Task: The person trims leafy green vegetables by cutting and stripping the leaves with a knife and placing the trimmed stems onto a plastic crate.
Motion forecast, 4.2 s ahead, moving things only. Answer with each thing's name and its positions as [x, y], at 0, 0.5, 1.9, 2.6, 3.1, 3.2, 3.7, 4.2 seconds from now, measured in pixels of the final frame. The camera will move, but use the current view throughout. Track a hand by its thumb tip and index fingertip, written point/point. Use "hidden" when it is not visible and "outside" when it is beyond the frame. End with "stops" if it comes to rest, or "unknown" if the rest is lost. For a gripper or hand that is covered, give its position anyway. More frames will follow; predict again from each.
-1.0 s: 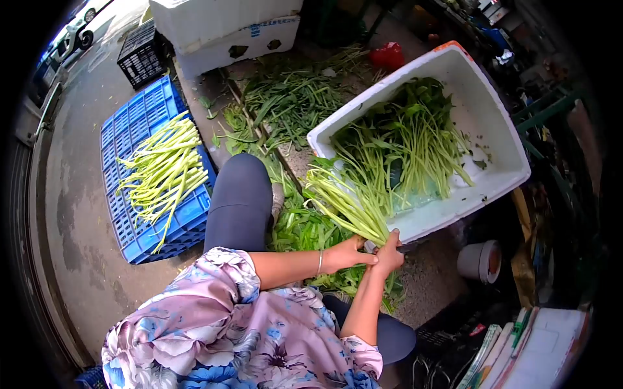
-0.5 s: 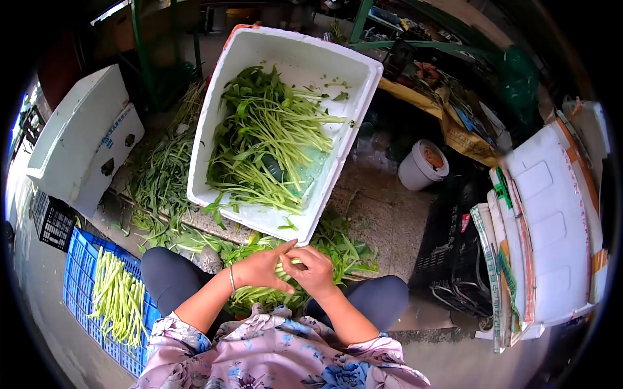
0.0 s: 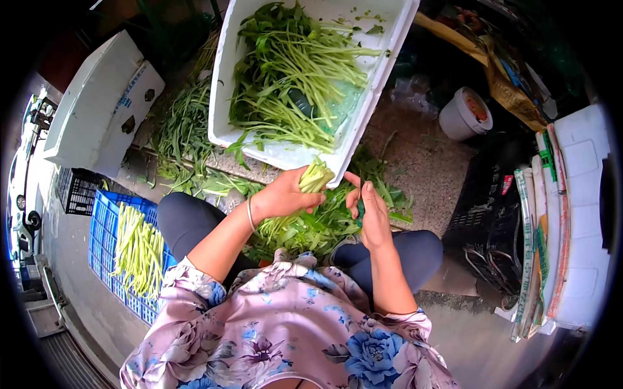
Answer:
bunch of pale green vegetable stems: [310, 183] [317, 191] [159, 173] [123, 247] hidden hidden hidden hidden
small green-handled knife: [360, 208] hidden [358, 234] [327, 225] [379, 159] hidden hidden hidden
left hand: [324, 199]/[323, 188] [323, 202]/[327, 183] [205, 166]/[204, 142] [137, 218]/[123, 223] [135, 203]/[119, 196] [153, 195]/[139, 182] [216, 171]/[209, 164] [243, 144]/[236, 142]
right hand: [366, 183]/[349, 176] [332, 201]/[331, 175] [356, 202]/[355, 192] [320, 205]/[318, 200] [373, 163]/[374, 160] [372, 159]/[376, 153] [412, 122]/[411, 123] [449, 39]/[449, 42]

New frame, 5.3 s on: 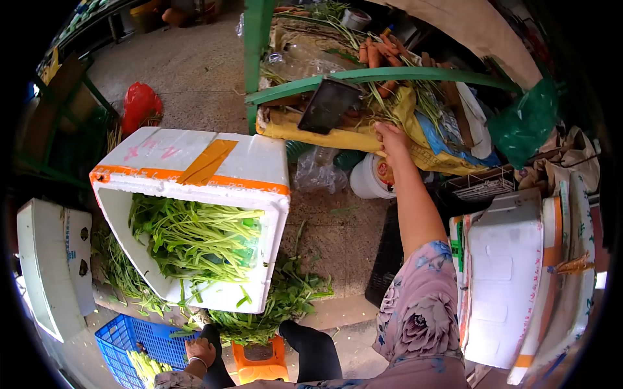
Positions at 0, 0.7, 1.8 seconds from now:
left hand: [211, 346]/[206, 345] [239, 376]/[237, 376] [188, 342]/[187, 337]
right hand: [376, 124]/[375, 126] [348, 124]/[353, 126] [347, 291]/[349, 292]

